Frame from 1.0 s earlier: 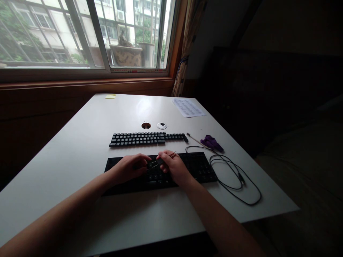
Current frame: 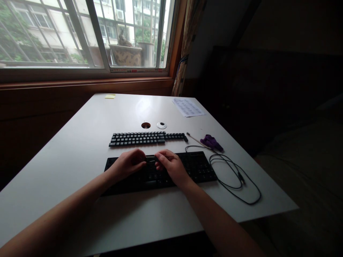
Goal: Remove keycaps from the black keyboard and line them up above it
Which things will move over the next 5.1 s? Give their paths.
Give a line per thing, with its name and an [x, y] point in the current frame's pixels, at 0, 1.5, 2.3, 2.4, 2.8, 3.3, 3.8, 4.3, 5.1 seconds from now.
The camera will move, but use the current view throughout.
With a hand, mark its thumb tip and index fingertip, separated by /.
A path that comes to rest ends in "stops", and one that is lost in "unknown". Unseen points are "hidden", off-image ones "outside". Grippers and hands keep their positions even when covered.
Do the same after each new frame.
wire keycap puller: [159, 158] [162, 159] [162, 175] [162, 175] [162, 173] [175, 146] stops
black keycap: [145, 160] [143, 160] [148, 165] [147, 166] [148, 166] [168, 146] [169, 145] [169, 145] [167, 142]
left hand: [145, 164]/[145, 159] [143, 164]/[145, 160] [144, 168]/[146, 164] [145, 169]/[146, 164] [145, 169]/[148, 164] [146, 170]/[149, 171] stops
right hand: [159, 155]/[156, 156] [163, 154]/[158, 158] [152, 170]/[149, 165] [152, 170]/[149, 165] [153, 170]/[150, 164] [171, 148]/[169, 146] [172, 146]/[170, 144] [173, 147]/[169, 144] [170, 146]/[168, 141]

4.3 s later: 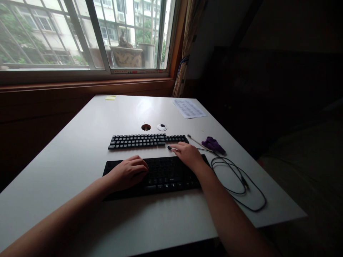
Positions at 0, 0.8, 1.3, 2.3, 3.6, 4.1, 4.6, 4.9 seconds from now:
wire keycap puller: [176, 149] [174, 151] [174, 151] [174, 151] [174, 150] [174, 150] [198, 142] [214, 154]
right hand: [174, 150]/[170, 146] [171, 148]/[168, 143] [171, 148]/[168, 142] [170, 148]/[168, 141] [170, 148]/[168, 141] [170, 148]/[168, 141] [192, 135]/[187, 138] [211, 145]/[205, 153]

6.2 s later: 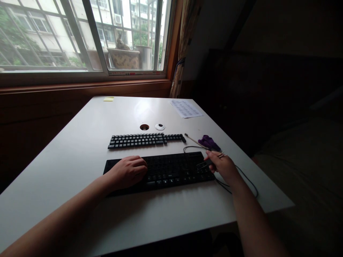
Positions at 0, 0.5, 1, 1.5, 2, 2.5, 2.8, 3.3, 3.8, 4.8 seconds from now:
wire keycap puller: [211, 161] [212, 160] [212, 159] [182, 156] [160, 164] [159, 164] [160, 165] [161, 169] [163, 176] [168, 166]
black keycap: [199, 168] [200, 165] [199, 164] [170, 161] [149, 168] [146, 166] [145, 164] [146, 165] [149, 167] [148, 170]
left hand: [146, 172]/[147, 173] [146, 172]/[147, 174] [145, 172]/[147, 174] [145, 171]/[150, 168] [146, 171]/[149, 164] [144, 169]/[148, 165] [143, 169]/[147, 165] [143, 168]/[146, 164] [143, 169]/[147, 165] [145, 174]/[146, 171]
right hand: [207, 152]/[205, 159] [209, 151]/[207, 158] [210, 149]/[207, 156] [182, 147]/[179, 154] [160, 157]/[157, 161] [159, 160]/[155, 163] [158, 162]/[155, 165] [159, 166]/[158, 171] [156, 170]/[152, 168] [153, 174]/[150, 169]

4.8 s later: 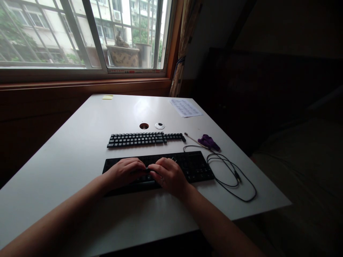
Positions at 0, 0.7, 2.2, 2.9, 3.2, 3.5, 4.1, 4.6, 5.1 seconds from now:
wire keycap puller: [168, 166] [165, 167] [176, 149] [176, 147] [175, 147] [175, 147] [203, 144] [215, 161] [209, 156]
black keycap: [147, 169] [150, 166] [170, 144] [169, 142] stops
right hand: [153, 173]/[149, 168] [155, 168]/[153, 164] [174, 147]/[170, 143] [175, 147]/[170, 140] [175, 146]/[170, 140] [175, 146]/[170, 139] [205, 134]/[200, 142] [214, 152]/[213, 160] [201, 153]/[204, 160]

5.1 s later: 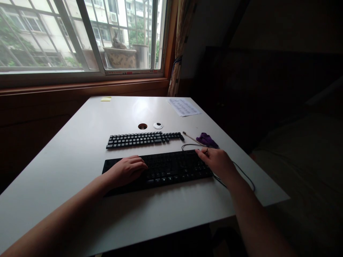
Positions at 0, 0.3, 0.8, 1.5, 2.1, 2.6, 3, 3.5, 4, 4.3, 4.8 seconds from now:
right hand: [199, 151]/[203, 158] [208, 148]/[209, 157] [209, 147]/[209, 155] [203, 151]/[204, 159] [207, 149]/[205, 157] [198, 155]/[201, 160] [201, 152]/[203, 161] [201, 152]/[203, 160] [199, 156]/[202, 163] [202, 153]/[203, 161] [202, 152]/[203, 161]

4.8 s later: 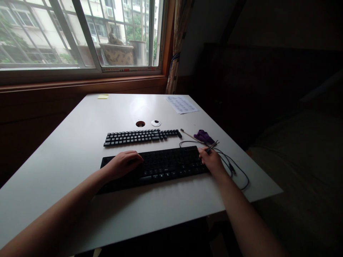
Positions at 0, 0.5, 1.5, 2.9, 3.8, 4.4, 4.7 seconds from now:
wire keycap puller: [208, 150] [208, 156] [202, 156] [210, 151] [211, 149] [162, 147] [156, 150]
black keycap: hidden hidden hidden [200, 158] [196, 154] [151, 158] [147, 162]
right hand: [199, 149]/[200, 157] [200, 152]/[201, 160] [196, 153]/[198, 159] [202, 149]/[202, 157] [202, 144]/[200, 153] [154, 146]/[155, 156] [147, 149]/[149, 160]

